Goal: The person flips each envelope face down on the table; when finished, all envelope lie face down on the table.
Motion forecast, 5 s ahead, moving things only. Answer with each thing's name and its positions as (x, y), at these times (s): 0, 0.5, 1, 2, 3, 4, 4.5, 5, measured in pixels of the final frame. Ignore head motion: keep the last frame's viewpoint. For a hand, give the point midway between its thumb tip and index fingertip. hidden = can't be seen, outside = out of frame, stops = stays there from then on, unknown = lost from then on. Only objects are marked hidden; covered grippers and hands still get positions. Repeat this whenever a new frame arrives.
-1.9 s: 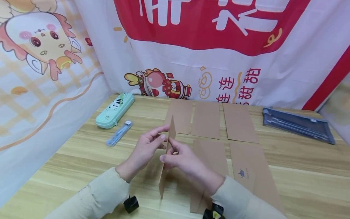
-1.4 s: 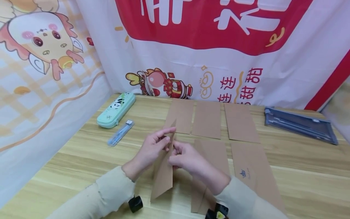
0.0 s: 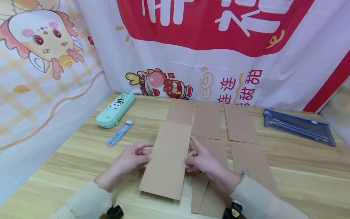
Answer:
brown paper envelope: (168, 158) (166, 166) stops
brown paper envelope: (212, 175) (212, 175) (212, 175) (212, 175) (212, 175) (205, 170) (193, 165) (191, 165)
left hand: (150, 150) (151, 156) (150, 158) (176, 148) (194, 157) (187, 150) (178, 147) (181, 141)
right hand: (185, 147) (184, 155) (182, 155) (214, 148) (228, 158) (218, 154) (204, 153) (196, 153)

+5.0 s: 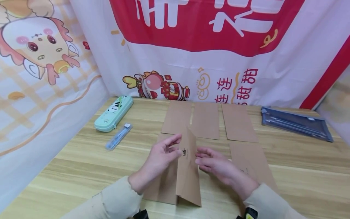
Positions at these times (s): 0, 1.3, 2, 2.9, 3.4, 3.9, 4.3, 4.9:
brown paper envelope: (189, 166) (200, 164) (199, 165) (205, 149) (207, 149) (205, 159) (203, 169) (204, 172)
left hand: (179, 142) (200, 140) (196, 138) (185, 137) (186, 142) (184, 150) (184, 158) (184, 162)
right hand: (194, 154) (206, 147) (194, 149) (213, 141) (221, 141) (219, 151) (215, 162) (216, 166)

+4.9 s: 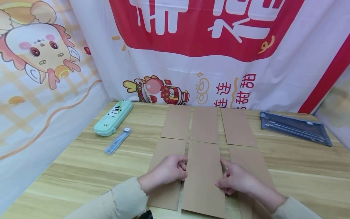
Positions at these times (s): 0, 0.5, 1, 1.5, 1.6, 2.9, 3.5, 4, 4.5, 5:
brown paper envelope: (253, 181) (253, 181) (253, 181) (253, 181) (253, 181) (253, 181) (253, 182) (250, 182) (235, 181) (225, 178)
left hand: (184, 167) (184, 168) (186, 171) (193, 161) (196, 159) (232, 168) (232, 167) (229, 165) (214, 162) (211, 154)
right hand: (216, 171) (215, 171) (214, 171) (231, 159) (235, 158) (266, 166) (268, 167) (262, 166) (243, 165) (230, 163)

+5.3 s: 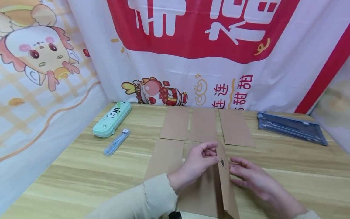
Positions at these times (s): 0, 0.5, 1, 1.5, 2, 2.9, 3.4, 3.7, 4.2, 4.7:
brown paper envelope: (226, 179) (234, 176) (239, 175) (240, 175) (241, 174) (251, 153) (249, 155) (248, 157) (250, 171) (249, 180)
left hand: (217, 151) (232, 149) (237, 150) (236, 148) (234, 149) (217, 141) (221, 143) (221, 143) (223, 152) (225, 163)
right hand: (228, 162) (231, 163) (245, 156) (233, 157) (235, 162) (263, 147) (262, 147) (261, 148) (260, 156) (258, 166)

